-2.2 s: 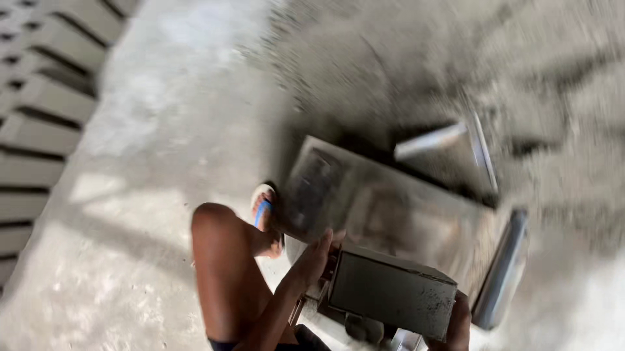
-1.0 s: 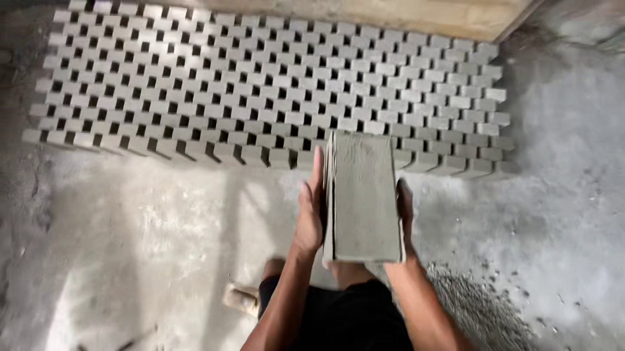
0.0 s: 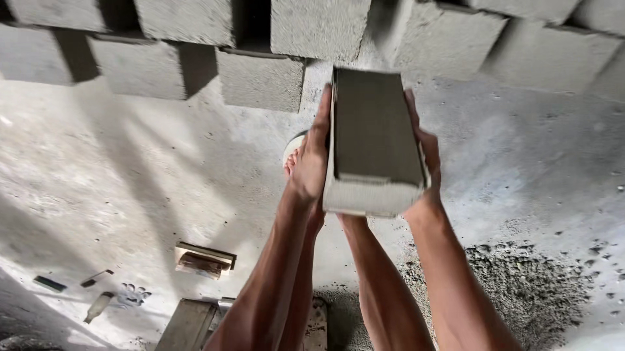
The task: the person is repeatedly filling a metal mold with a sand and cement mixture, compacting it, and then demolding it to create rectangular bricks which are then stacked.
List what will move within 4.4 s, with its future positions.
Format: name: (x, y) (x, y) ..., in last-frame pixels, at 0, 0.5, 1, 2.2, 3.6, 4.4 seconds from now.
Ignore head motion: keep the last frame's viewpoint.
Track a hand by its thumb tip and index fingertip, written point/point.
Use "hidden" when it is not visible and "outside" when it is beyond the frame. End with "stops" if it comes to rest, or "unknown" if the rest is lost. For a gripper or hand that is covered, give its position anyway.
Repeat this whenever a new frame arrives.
gray cement brick: (374, 141) (380, 113) (382, 109) hidden hidden hidden
dark riveted base plate: hidden (368, 148) (369, 144) hidden outside outside
left hand: (325, 114)/(328, 83) (336, 98)/(337, 82) (325, 79)/(334, 74) outside outside outside
right hand: (410, 139)/(405, 116) (407, 89)/(401, 80) (401, 98)/(396, 92) unknown

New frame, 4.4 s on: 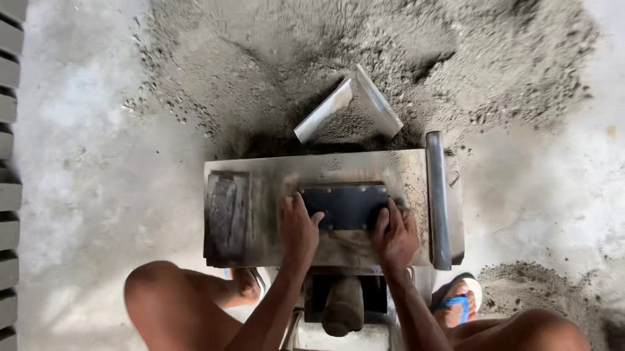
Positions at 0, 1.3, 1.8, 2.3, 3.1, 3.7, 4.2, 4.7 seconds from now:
rectangular metal mold with handles: (347, 297) (356, 297) (352, 225) (351, 206) stops
small metal scraper plate: (323, 110) (323, 110) (323, 110) (323, 110) (331, 67) (304, 106) (306, 74) (311, 103)
small metal scraper plate: (378, 101) (378, 101) (378, 101) (378, 101) (378, 66) (376, 99) (393, 79) (425, 98)
left hand: (324, 211)/(297, 195) (290, 279)/(293, 284) (255, 204)/(268, 213) (265, 136)/(264, 135) (322, 78)/(320, 79) (302, 117)/(303, 125) (305, 95)/(303, 90) (305, 135)/(303, 121)
right hand: (385, 209)/(387, 198) (415, 288)/(416, 290) (447, 207)/(435, 212) (451, 148)/(453, 143) (386, 85)/(390, 73) (375, 100)/(371, 117) (385, 94)/(387, 98) (418, 118)/(403, 139)

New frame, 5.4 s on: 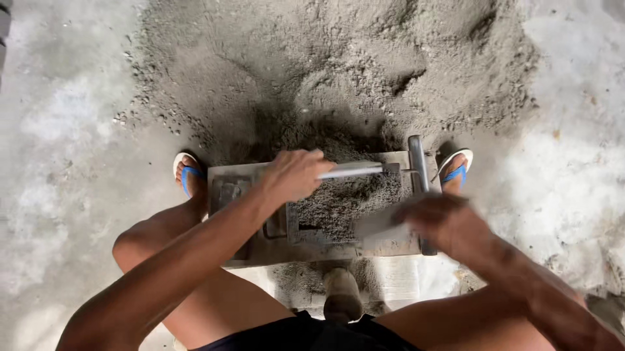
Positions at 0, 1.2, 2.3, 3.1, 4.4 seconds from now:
small metal scraper plate: (344, 172) (321, 168) (252, 190) (329, 109) (318, 127)
small metal scraper plate: (386, 222) (399, 205) (460, 199) (354, 107) (367, 113)
left hand: (318, 178)/(328, 171) (307, 193)/(313, 170) (254, 206)/(243, 199) (316, 123)/(316, 118) (184, 285)/(162, 285)
right hand: (403, 219)/(400, 220) (422, 227)/(419, 216) (461, 218)/(471, 236) (366, 128)/(367, 114) (140, 241)/(141, 238)

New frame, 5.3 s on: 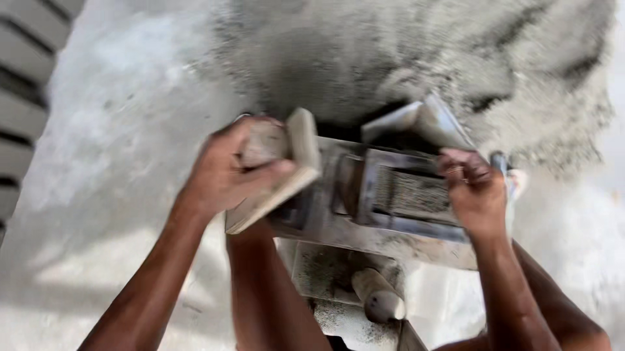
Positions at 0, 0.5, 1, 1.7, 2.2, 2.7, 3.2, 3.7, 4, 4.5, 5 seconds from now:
wooden tamper block: (273, 164) (475, 194) (455, 199) (430, 194) (428, 193) (425, 196) (428, 198) (435, 193) (440, 200) (458, 197) (175, 211)
steel pipe: (504, 190) (497, 213) (558, 211) (538, 230) (540, 226) (478, 252) (485, 233) (469, 256) (518, 234) (494, 193) (494, 193)
left hand: (296, 179)/(282, 135) (499, 218)/(486, 183) (476, 224)/(469, 192) (400, 217)/(406, 167) (396, 215)/(402, 165) (397, 223)/(398, 170) (397, 221)/(397, 170) (411, 224)/(410, 169) (448, 221)/(447, 186) (459, 221)/(455, 185) (204, 215)/(191, 187)
right hand: (454, 165)/(441, 154) (482, 197)/(495, 195) (560, 198)/(556, 209) (531, 208)/(523, 212) (535, 236)/(521, 227) (482, 211)/(457, 227) (498, 233)/(478, 236) (496, 234)/(472, 245) (520, 216)/(520, 229) (512, 213)/(500, 196) (190, 219)/(186, 183)

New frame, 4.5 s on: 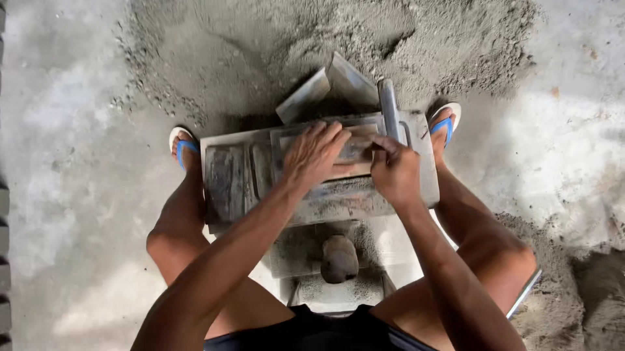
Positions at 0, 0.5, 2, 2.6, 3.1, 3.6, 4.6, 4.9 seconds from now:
wooden tamper block: (337, 153) (98, 247) hidden hidden hidden hidden hidden hidden
wide flat metal trowel: (524, 292) hidden hidden (526, 281) (454, 286) (546, 305) (403, 135) (289, 176)
left hand: (352, 173)/(341, 142) (136, 241)/(114, 220) (378, 165)/(357, 134) outside/(572, 271) (608, 294)/(563, 272) (614, 261)/(579, 241) (294, 149)/(295, 128) (243, 150)/(248, 126)
right hand: (377, 153)/(364, 142) (103, 251)/(89, 221) (379, 135)/(374, 112) (513, 291)/(518, 299) (456, 290)/(447, 294) (538, 303)/(543, 311) (406, 158)/(419, 149) (306, 169)/(327, 146)

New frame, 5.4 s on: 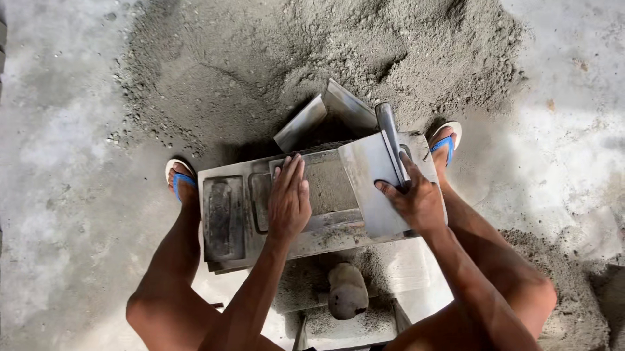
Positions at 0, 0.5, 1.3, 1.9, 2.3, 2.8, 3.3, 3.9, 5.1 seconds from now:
wide flat metal trowel: (379, 184) (358, 159) (341, 191) (408, 176) (618, 216) (442, 302) (526, 312) (412, 220) (384, 186)
left hand: (304, 181)/(305, 159) (299, 181)/(302, 159) (284, 187)/(285, 164) (295, 181)/(298, 159) (412, 175)/(423, 154) (614, 300)/(573, 282) (604, 256)/(583, 244) (291, 167)/(293, 147) (292, 176)/(293, 155)
right hand: (383, 183)/(407, 155) (374, 166)/(377, 140) (339, 197)/(363, 175) (398, 176)/(421, 161) outside (447, 310)/(448, 312) (540, 318)/(542, 317) (438, 220)/(444, 216) (385, 190)/(417, 165)

